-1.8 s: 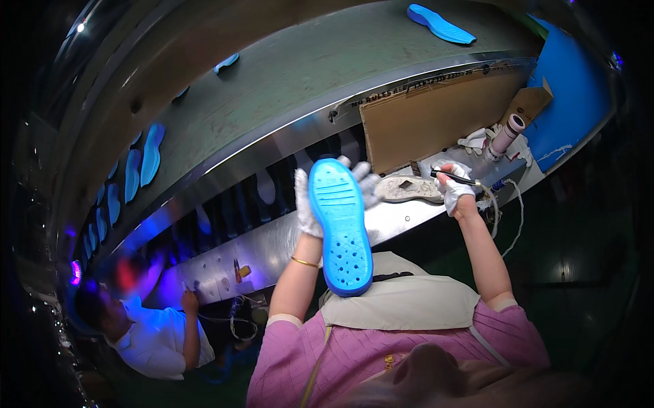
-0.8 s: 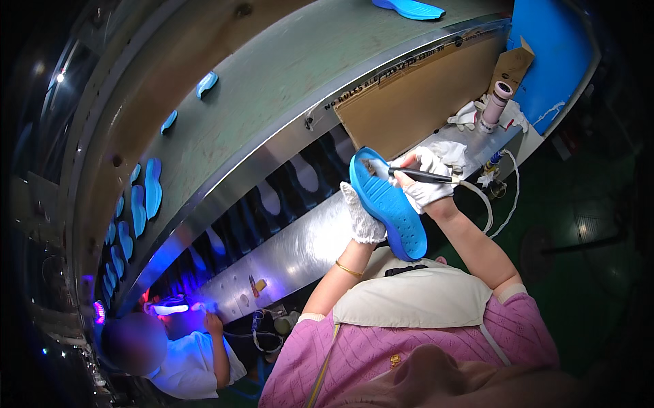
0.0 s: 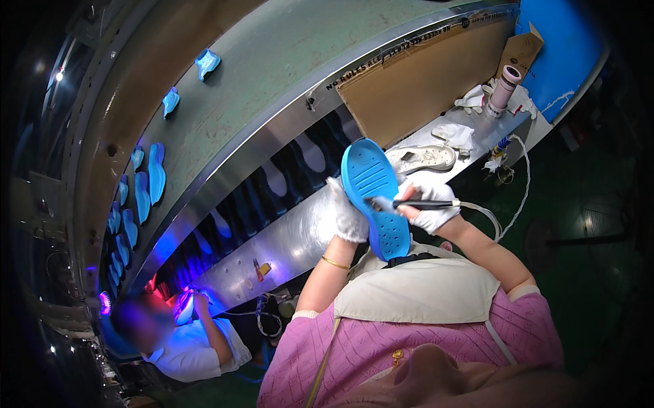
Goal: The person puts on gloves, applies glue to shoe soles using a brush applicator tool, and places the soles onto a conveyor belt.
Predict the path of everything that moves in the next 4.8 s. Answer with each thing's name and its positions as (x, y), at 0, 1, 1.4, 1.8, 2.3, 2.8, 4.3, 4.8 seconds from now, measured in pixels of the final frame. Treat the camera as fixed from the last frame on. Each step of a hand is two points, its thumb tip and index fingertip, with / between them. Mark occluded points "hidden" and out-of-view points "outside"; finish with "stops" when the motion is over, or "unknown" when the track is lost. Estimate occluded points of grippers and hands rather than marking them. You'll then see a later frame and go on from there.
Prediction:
blue shoe sole: (375, 199) (320, 151) (354, 138) (380, 145) (377, 156) (344, 154) (381, 165) (380, 129)
glue brush applicator with hose: (417, 204) (406, 196) (413, 194) (410, 194) (420, 183) (440, 164) (433, 188) (433, 183)
left hand: (329, 178)/(376, 165) (280, 180)/(334, 124) (313, 151)/(375, 123) (362, 123)/(389, 135) (377, 126)/(385, 140) (319, 131)/(354, 122) (339, 154)/(384, 138) (350, 154)/(387, 126)
right hand: (400, 208)/(404, 201) (393, 202)/(394, 196) (399, 205)/(400, 196) (399, 206)/(398, 198) (408, 198)/(406, 191) (424, 174)/(429, 165) (414, 192)/(415, 186) (415, 191)/(419, 184)

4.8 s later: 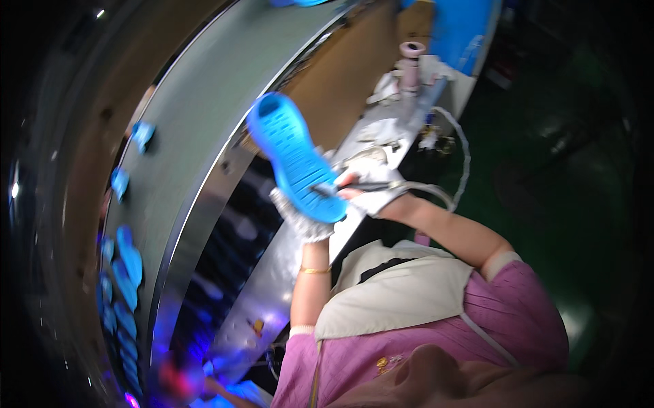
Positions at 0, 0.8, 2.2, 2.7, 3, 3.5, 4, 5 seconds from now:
blue shoe sole: (294, 158) (282, 160) (378, 159) (373, 149) (344, 135) (356, 138) (361, 149) (222, 71)
glue brush applicator with hose: (358, 187) (349, 203) (390, 181) (427, 156) (419, 174) (389, 129) (395, 86) (395, 151)
left hand: (274, 192)/(302, 153) (269, 189)/(296, 150) (351, 142)/(367, 148) (353, 135)/(382, 136) (329, 140)/(360, 124) (326, 146)/(352, 134) (326, 146)/(365, 134) (219, 89)/(240, 69)
right hand: (344, 201)/(345, 193) (337, 209)/(338, 202) (386, 196)/(380, 190) (418, 173)/(413, 166) (397, 184)/(395, 180) (370, 136)/(369, 129) (371, 97)/(372, 92) (390, 158)/(389, 151)

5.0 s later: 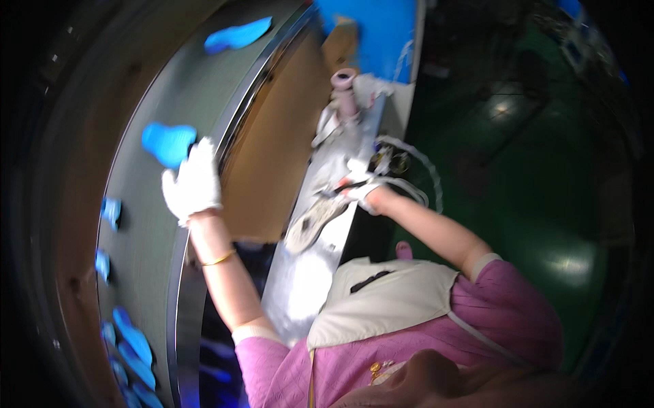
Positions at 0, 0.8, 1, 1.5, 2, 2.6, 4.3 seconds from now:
glue brush applicator with hose: (342, 188) (327, 205) (326, 208) (324, 208) (324, 209) (316, 214) (336, 204)
left hand: (164, 174)/(179, 149) (263, 314)/(269, 306) (269, 308)/(275, 299) (276, 307)/(283, 299) (279, 306)/(286, 297) (271, 310)/(271, 302) (297, 277)/(338, 244)
right hand: (339, 196)/(337, 189) (322, 212)/(322, 208) (321, 214)/(320, 210) (318, 214)/(317, 214) (317, 217)/(317, 214) (317, 213)/(315, 212) (335, 210)/(326, 196)

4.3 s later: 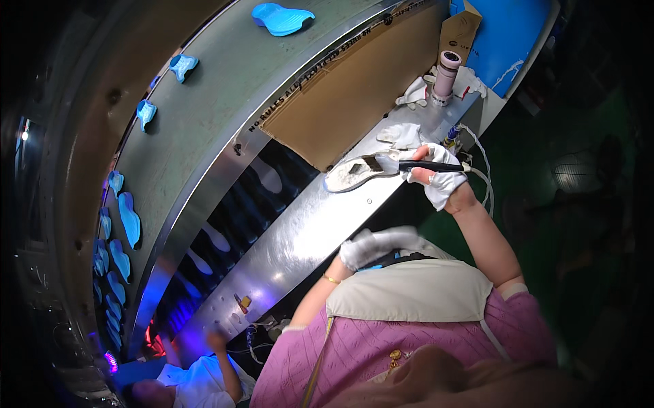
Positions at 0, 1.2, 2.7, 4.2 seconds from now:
blue shoe sole: (374, 267) (358, 165) (369, 200) (367, 142)
glue brush applicator with hose: (419, 165) (435, 158) (415, 203) (408, 198)
left hand: (349, 202)/(397, 198) (311, 142)/(351, 125) (330, 185)/(372, 181) (341, 137)/(371, 136)
right hand: (415, 169)/(415, 154) (418, 156)/(424, 149) (398, 209)/(400, 202) (397, 214)/(395, 207)

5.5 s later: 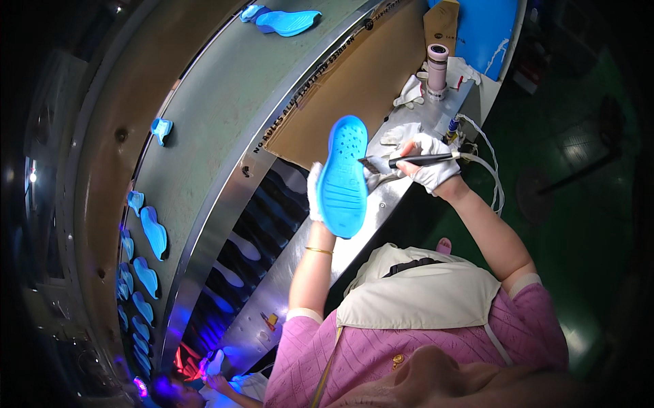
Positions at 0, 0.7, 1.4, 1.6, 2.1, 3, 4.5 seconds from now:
blue shoe sole: (343, 177) (368, 179) (353, 168) (361, 149) (337, 135) (361, 133) (369, 148)
glue brush applicator with hose: (413, 160) (404, 198) (412, 178) (412, 180) (400, 193) (393, 199) (414, 191)
left hand: (315, 163)/(353, 155) (332, 167)/(361, 155) (307, 173)/(349, 144) (322, 172)/(364, 142) (308, 166)/(346, 132) (321, 140)/(362, 134) (333, 163)/(366, 150)
right hand: (399, 164)/(403, 158) (387, 196)/(386, 187) (394, 187)/(394, 181) (396, 188)/(398, 180) (383, 208)/(382, 200) (385, 207)/(386, 203) (395, 203)/(393, 198)

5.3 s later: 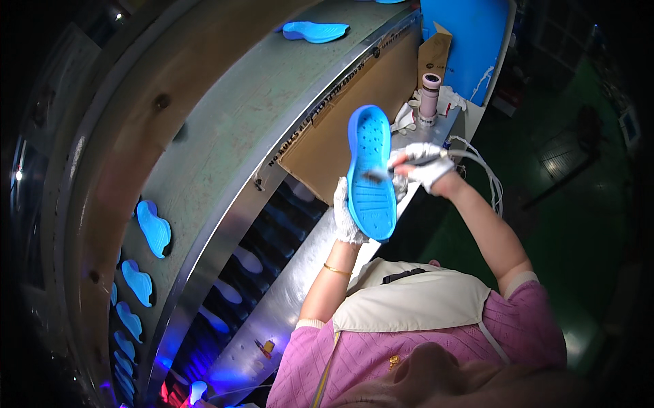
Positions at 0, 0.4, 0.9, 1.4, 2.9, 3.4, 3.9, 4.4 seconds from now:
blue shoe sole: (371, 173) (348, 172) (357, 122) (314, 20) outside stops
blue shoe sole: (153, 227) (153, 227) (153, 227) (153, 227) (165, 197) (405, 216) (403, 205) (388, 212)
glue brush applicator with hose: (407, 164) (390, 194) (412, 143) (484, 135) (444, 147) (473, 146) (468, 149) (464, 205)
left hand: (340, 181)/(374, 172) (328, 176)/(358, 170) (327, 136)/(354, 131) (275, 34)/(293, 33) (24, 213)/(46, 216) (361, 147)/(427, 140) (376, 160)/(405, 150) (364, 157)/(405, 153)
right hand: (398, 171)/(394, 165) (381, 192)/(380, 184) (402, 151)/(396, 144) (469, 136)/(474, 130) (436, 153)/(434, 143) (461, 150)/(463, 141) (448, 149)/(453, 134) (450, 203)/(455, 193)

